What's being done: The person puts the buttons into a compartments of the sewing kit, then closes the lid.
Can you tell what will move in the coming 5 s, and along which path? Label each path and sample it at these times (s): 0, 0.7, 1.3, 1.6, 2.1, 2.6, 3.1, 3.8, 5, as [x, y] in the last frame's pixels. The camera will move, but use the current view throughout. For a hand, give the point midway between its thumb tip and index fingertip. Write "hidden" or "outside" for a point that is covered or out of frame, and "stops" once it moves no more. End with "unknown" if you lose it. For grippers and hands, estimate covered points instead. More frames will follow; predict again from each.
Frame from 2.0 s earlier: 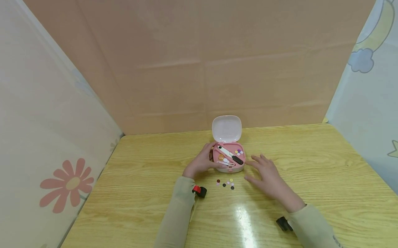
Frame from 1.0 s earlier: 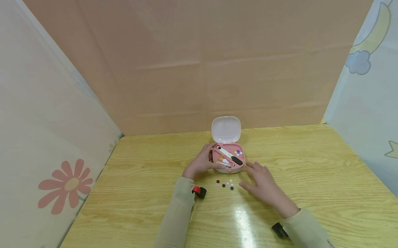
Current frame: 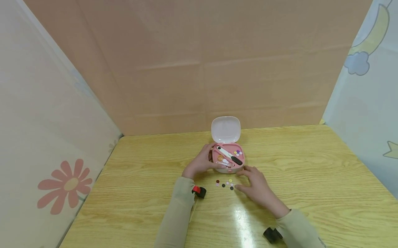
black button: [231, 188] [231, 188] [232, 186] [232, 186] [234, 186] [236, 187] [240, 187] [246, 187] [247, 169]
right hand: [240, 182] [237, 189] [238, 188] [237, 187] [239, 188] [241, 189] [244, 188] [251, 188] [253, 170]

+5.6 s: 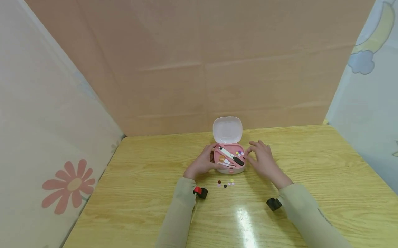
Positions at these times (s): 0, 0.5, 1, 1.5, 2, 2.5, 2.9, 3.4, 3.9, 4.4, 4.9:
right hand: [250, 158] [248, 153] [247, 153] [247, 156] [247, 163] [246, 172] [245, 176] [242, 179] [239, 181] [238, 184] [236, 186]

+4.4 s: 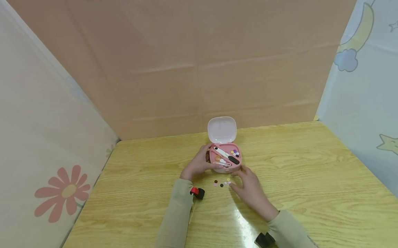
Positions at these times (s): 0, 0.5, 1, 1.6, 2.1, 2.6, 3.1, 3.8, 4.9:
pale pink button: [229, 183] [229, 183] [229, 183] [230, 182] [231, 182] [235, 181] [241, 179] [247, 168] [239, 150]
right hand: [234, 182] [233, 184] [232, 184] [234, 185] [235, 185] [239, 183] [247, 180] [252, 169] [242, 151]

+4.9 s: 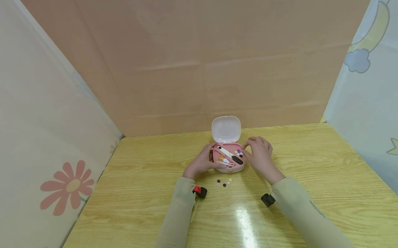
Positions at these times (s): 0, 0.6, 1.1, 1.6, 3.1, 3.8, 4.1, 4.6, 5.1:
right hand: [246, 152] [243, 150] [243, 150] [243, 150] [241, 168] [239, 175] [238, 177] [237, 180] [238, 182]

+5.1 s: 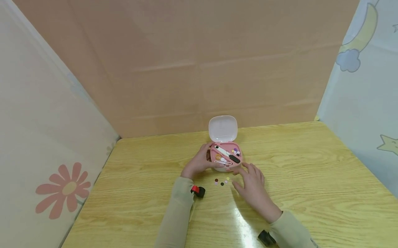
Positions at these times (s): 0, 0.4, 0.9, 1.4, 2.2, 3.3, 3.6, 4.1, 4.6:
yellow button: [228, 178] [228, 178] [228, 178] [228, 178] [228, 180] [230, 181] [231, 182] [234, 181] [236, 181]

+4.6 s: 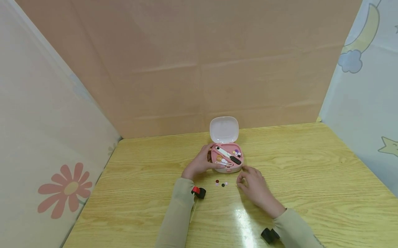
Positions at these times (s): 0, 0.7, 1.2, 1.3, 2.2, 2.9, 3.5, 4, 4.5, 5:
yellow button: [237, 183] [245, 176] [245, 168] [245, 166] [243, 153] [237, 148] [237, 148] [236, 150] stops
right hand: [242, 186] [249, 179] [250, 171] [250, 169] [247, 155] [240, 150] stops

